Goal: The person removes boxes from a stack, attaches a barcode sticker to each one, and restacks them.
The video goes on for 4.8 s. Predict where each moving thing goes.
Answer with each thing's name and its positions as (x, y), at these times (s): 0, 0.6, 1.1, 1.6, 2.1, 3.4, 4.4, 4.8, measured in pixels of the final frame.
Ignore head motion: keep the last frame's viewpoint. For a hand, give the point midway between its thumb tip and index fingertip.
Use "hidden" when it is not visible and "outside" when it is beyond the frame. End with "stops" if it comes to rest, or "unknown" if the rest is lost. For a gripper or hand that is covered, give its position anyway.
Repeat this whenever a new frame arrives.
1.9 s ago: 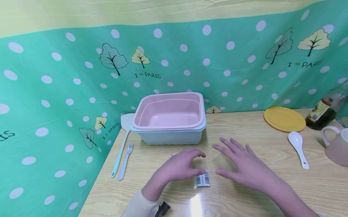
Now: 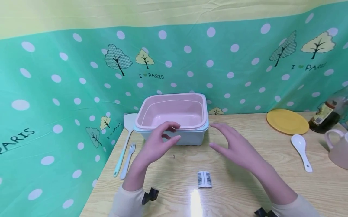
pink plastic basin: (172, 113) (172, 113) (172, 113) (172, 113) (172, 113) (172, 111) (172, 100) (173, 97)
left hand: (179, 133) (157, 123) (142, 118) (141, 120) (141, 121) (144, 119) (135, 112) (133, 111)
right hand: (209, 134) (204, 127) (202, 123) (202, 122) (201, 120) (202, 118) (209, 109) (213, 107)

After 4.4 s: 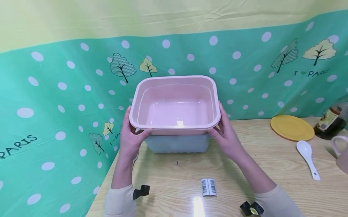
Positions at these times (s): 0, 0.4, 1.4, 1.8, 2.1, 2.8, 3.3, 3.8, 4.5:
pink plastic basin: (175, 105) (177, 102) (196, 107) (216, 111) (232, 112) (260, 116) (274, 120) (280, 128) (279, 135)
left hand: (139, 117) (137, 116) (151, 118) (168, 119) (181, 117) (205, 116) (217, 118) (224, 123) (228, 130)
right hand: (212, 114) (217, 112) (241, 117) (263, 122) (282, 126) (315, 132) (331, 136) (336, 144) (335, 151)

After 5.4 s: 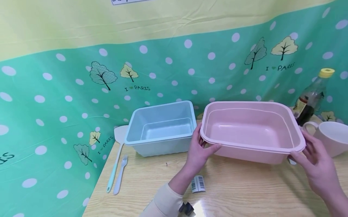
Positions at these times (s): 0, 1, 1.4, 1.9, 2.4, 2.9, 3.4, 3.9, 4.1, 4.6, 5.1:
left hand: (210, 133) (213, 137) (212, 137) (209, 140) (201, 150) (196, 159) (190, 163) (192, 165) (193, 168) (197, 175) (194, 180)
right hand: (297, 140) (291, 144) (289, 143) (291, 140) (318, 137) (265, 149) (221, 160) (202, 168) (201, 170) (203, 168) (205, 167)

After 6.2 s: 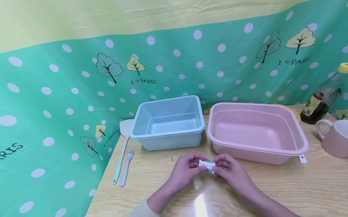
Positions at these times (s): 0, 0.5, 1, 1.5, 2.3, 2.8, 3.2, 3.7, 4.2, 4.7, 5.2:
barcode sticker backing sheet: (207, 166) (209, 164) (213, 168) (215, 168) (218, 172) (218, 173) (216, 174) (216, 171) (215, 169) (213, 169) (214, 175)
white barcode sticker: (208, 163) (209, 160) (214, 166) (215, 166) (215, 169) (214, 168) (214, 167) (216, 163) (218, 159) (220, 160) (223, 160)
left hand: (205, 166) (204, 164) (208, 169) (209, 169) (211, 171) (211, 171) (211, 170) (209, 170) (208, 168) (206, 167) (206, 171)
right hand: (212, 166) (213, 165) (210, 168) (210, 169) (210, 174) (211, 171) (213, 169) (217, 164) (221, 159) (223, 159) (225, 158)

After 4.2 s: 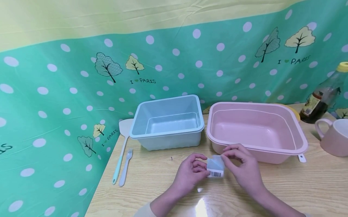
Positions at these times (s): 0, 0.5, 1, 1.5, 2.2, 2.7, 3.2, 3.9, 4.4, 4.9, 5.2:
barcode sticker backing sheet: (215, 168) (213, 168) (213, 175) (209, 193) stops
white barcode sticker: (217, 159) (219, 159) (222, 160) (221, 160) (216, 172) (216, 181) (218, 174) (220, 163) (234, 163) (243, 162) (246, 160)
left hand: (207, 167) (205, 167) (205, 170) (202, 171) (209, 170) (211, 174) (210, 172) (213, 167) (225, 164) (236, 165) (240, 165)
right hand: (221, 158) (222, 158) (224, 157) (223, 158) (215, 166) (211, 172) (213, 170) (227, 165) (240, 169) (249, 169) (250, 166)

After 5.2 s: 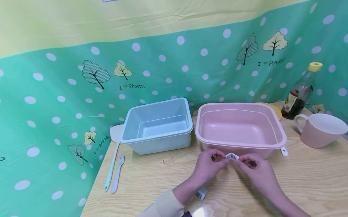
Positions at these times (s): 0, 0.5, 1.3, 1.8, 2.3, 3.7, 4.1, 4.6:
left hand: (227, 162) (231, 161) (230, 159) (229, 159) (226, 158) (196, 170) (190, 176) (188, 182)
right hand: (237, 163) (239, 161) (242, 160) (242, 161) (233, 159) (211, 180) (206, 182) (200, 178)

